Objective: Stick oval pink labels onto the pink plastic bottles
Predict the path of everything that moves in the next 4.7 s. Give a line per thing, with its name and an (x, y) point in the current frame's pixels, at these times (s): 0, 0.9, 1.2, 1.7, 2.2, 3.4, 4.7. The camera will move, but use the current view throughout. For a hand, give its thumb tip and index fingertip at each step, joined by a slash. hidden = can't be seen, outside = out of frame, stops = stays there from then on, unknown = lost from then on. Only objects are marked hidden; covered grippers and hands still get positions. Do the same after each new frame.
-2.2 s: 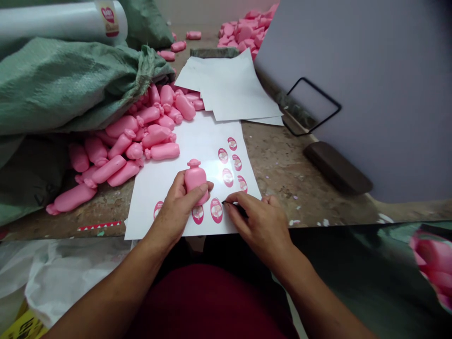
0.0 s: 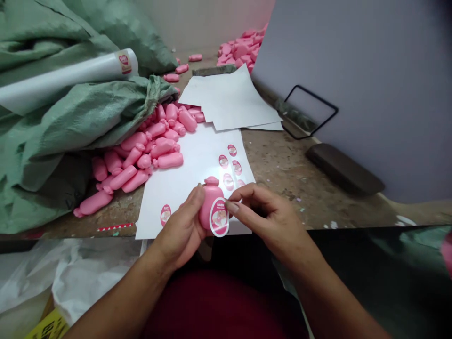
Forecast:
black pen-shaped peeling tool: hidden hidden hidden (238, 206) (244, 198) (221, 208) (220, 207)
pink plastic bottle: (211, 204) (210, 209) (212, 209) (214, 213) (175, 221) hidden hidden
pink plastic bottle: (123, 178) (123, 178) (123, 178) (123, 178) (123, 178) (169, 189) (182, 191)
oval pink label: (219, 218) (214, 217) (214, 216) (217, 219) (174, 220) hidden hidden
left hand: (207, 181)/(219, 184) (199, 181)/(219, 189) (210, 189)/(220, 190) (237, 235)/(224, 193) (183, 225)/(184, 207) (173, 188)/(163, 175) (187, 182)/(184, 177)
right hand: (228, 203)/(231, 208) (222, 203)/(227, 213) (221, 203)/(226, 211) (217, 207)/(226, 194) (224, 201)/(228, 197) (212, 206)/(211, 208) (211, 203)/(214, 207)

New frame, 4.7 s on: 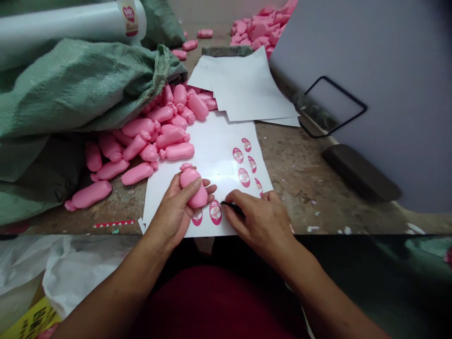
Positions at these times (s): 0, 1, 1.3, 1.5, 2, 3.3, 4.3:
black pen-shaped peeling tool: (234, 207) hidden hidden hidden (258, 206) (227, 206) (223, 206)
pink plastic bottle: (194, 187) (224, 222) (225, 222) (224, 222) (226, 221) hidden hidden
pink plastic bottle: (138, 173) (138, 173) (138, 173) (138, 173) (138, 173) (188, 186) (185, 182)
oval pink label: (215, 212) (222, 225) (223, 225) (222, 224) (226, 220) hidden hidden
left hand: (201, 178)/(195, 172) (207, 184)/(227, 191) (211, 181)/(227, 191) (212, 184)/(227, 191) (239, 219)/(232, 193) (201, 184)/(190, 173) (194, 170)/(189, 171)
right hand: (225, 203)/(227, 206) (227, 212)/(237, 221) (227, 212)/(236, 221) (227, 211)/(236, 221) (237, 204)/(241, 198) (219, 204)/(214, 204) (216, 202)/(215, 206)

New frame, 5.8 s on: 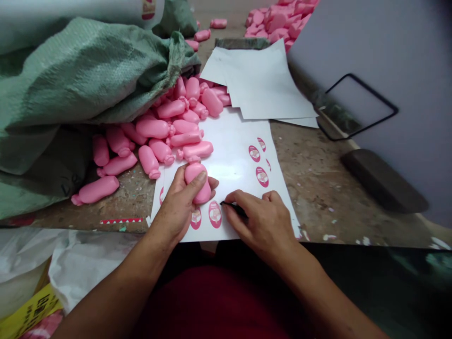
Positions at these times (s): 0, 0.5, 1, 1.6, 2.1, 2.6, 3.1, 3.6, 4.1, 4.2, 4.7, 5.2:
black pen-shaped peeling tool: (235, 207) (241, 210) hidden hidden hidden (263, 215) (271, 210) (253, 209) (238, 207) (242, 206) (231, 206) (232, 206)
pink plastic bottle: (198, 182) (199, 184) (215, 202) (240, 235) (232, 227) (227, 220) (208, 230) (82, 275) hidden hidden hidden hidden
pink plastic bottle: (97, 190) (97, 190) (97, 190) (97, 190) (97, 190) (97, 190) (97, 190) (97, 190) (138, 182) (170, 192) (193, 185) (193, 183)
oval pink label: (215, 214) (216, 215) (234, 225) (236, 237) (231, 232) (227, 224) (207, 231) hidden hidden hidden hidden hidden
left hand: (208, 170)/(202, 170) (209, 172)/(202, 172) (219, 178)/(216, 176) (234, 195)/(245, 201) (238, 207)/(239, 198) (263, 252)/(232, 193) (206, 204)/(215, 204) (81, 224)/(81, 201) (147, 190)/(132, 164) (178, 196)/(169, 180) (207, 178)/(198, 170) (207, 177)/(196, 171)
right hand: (228, 203)/(227, 206) (221, 206)/(230, 211) (243, 211)/(257, 220) (250, 221)/(259, 230) (242, 217)/(253, 228) (240, 217)/(247, 208) (244, 210)/(253, 206) (229, 212)/(235, 202) (227, 207)/(223, 205) (233, 204)/(227, 202) (225, 202)/(223, 205) (227, 201)/(224, 205)

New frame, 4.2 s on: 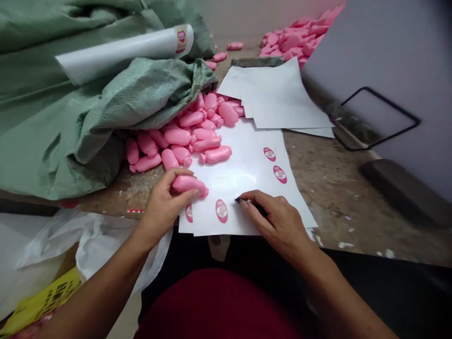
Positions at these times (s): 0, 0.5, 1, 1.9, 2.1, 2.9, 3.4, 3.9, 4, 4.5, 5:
black pen-shaped peeling tool: (253, 204) (242, 204) (243, 204) (241, 204) (242, 204) (241, 207) hidden hidden hidden hidden hidden
pink plastic bottle: (189, 186) (209, 181) (208, 180) (210, 181) (210, 181) (208, 181) (227, 194) (236, 209) stops
oval pink label: (222, 211) (222, 211) (222, 211) (222, 211) (222, 211) (226, 206) (256, 211) (267, 223) (268, 225) (260, 223) (253, 219)
left hand: (196, 189)/(188, 176) (222, 175)/(213, 169) (221, 174)/(211, 170) (221, 176)/(214, 172) (221, 177)/(214, 173) (222, 176)/(212, 173) (241, 180)/(234, 181) (218, 178)/(248, 187) (218, 179)/(247, 187) (230, 182)/(244, 190) (260, 228)/(240, 191)
right hand: (245, 202)/(238, 201) (237, 200)/(235, 203) (238, 199)/(236, 203) (234, 198)/(234, 206) (234, 199)/(233, 204) (230, 200)/(238, 208) (249, 200)/(251, 204) (249, 208)/(256, 215) (248, 209)/(256, 215) (245, 207)/(253, 215) (260, 199)/(258, 204)

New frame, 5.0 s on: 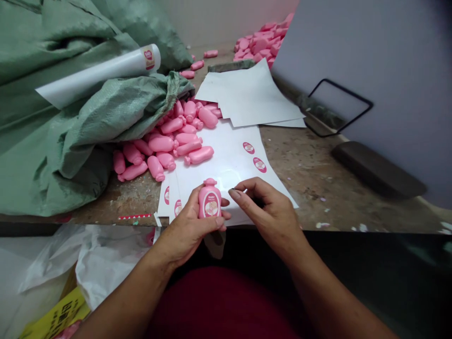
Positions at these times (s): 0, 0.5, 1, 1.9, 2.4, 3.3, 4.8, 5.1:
black pen-shaped peeling tool: hidden hidden (234, 204) (233, 213) (249, 214) (215, 226) (205, 198) (207, 198)
pink plastic bottle: (210, 202) (107, 236) hidden hidden hidden hidden hidden hidden
pink plastic bottle: (134, 170) (134, 170) (143, 175) (163, 185) (177, 180) (175, 176) (183, 169) (182, 169)
white label backing sheet: (230, 169) (230, 169) (230, 169) (220, 178) (234, 175) (236, 172) (244, 168) (244, 168)
left hand: (230, 216)/(216, 187) (121, 235)/(117, 218) (141, 170)/(150, 160) (167, 191)/(163, 180) (182, 181)/(179, 175) (179, 177)/(182, 174) (190, 167)/(187, 163) (189, 168)/(185, 163)
right hand: (232, 191)/(233, 196) (230, 194)/(234, 199) (221, 204)/(222, 204) (223, 218)/(223, 207) (238, 210)/(234, 210) (211, 220)/(205, 223) (197, 195)/(197, 200) (201, 194)/(202, 199)

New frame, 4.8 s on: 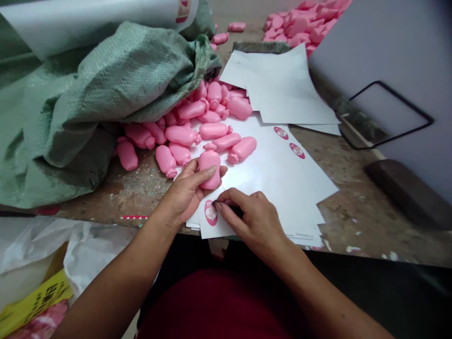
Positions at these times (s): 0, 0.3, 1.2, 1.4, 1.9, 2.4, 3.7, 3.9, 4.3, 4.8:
black pen-shaped peeling tool: (230, 206) (232, 206) (230, 209) (237, 210) hidden hidden (296, 222) (295, 226) (346, 221) (337, 197)
pink plastic bottle: (209, 169) (207, 169) (208, 168) (207, 169) (238, 214) (244, 225) (249, 231) (242, 236) (144, 249) hidden
oval pink label: (210, 213) (210, 213) (211, 212) (211, 212) (254, 231) (253, 235) (253, 240) (246, 242) hidden hidden
white label backing sheet: (268, 174) (268, 174) (268, 174) (268, 174) (268, 174) (268, 174) (268, 174) (268, 174) (265, 177) (255, 180)
left hand: (219, 168)/(213, 161) (218, 169)/(211, 161) (217, 168)/(211, 161) (215, 166)/(211, 160) (243, 190)/(242, 187) (223, 190)/(255, 197) (284, 274)/(254, 203) (265, 247)/(252, 209) (151, 251)/(142, 219) (266, 241)/(273, 230)
right hand: (221, 201)/(219, 206) (226, 201)/(224, 206) (220, 202)/(224, 208) (218, 205)/(232, 213) (262, 219)/(259, 220) (264, 225)/(264, 233) (271, 226)/(266, 220) (272, 227)/(263, 222) (320, 213)/(313, 212) (320, 195)/(314, 193)

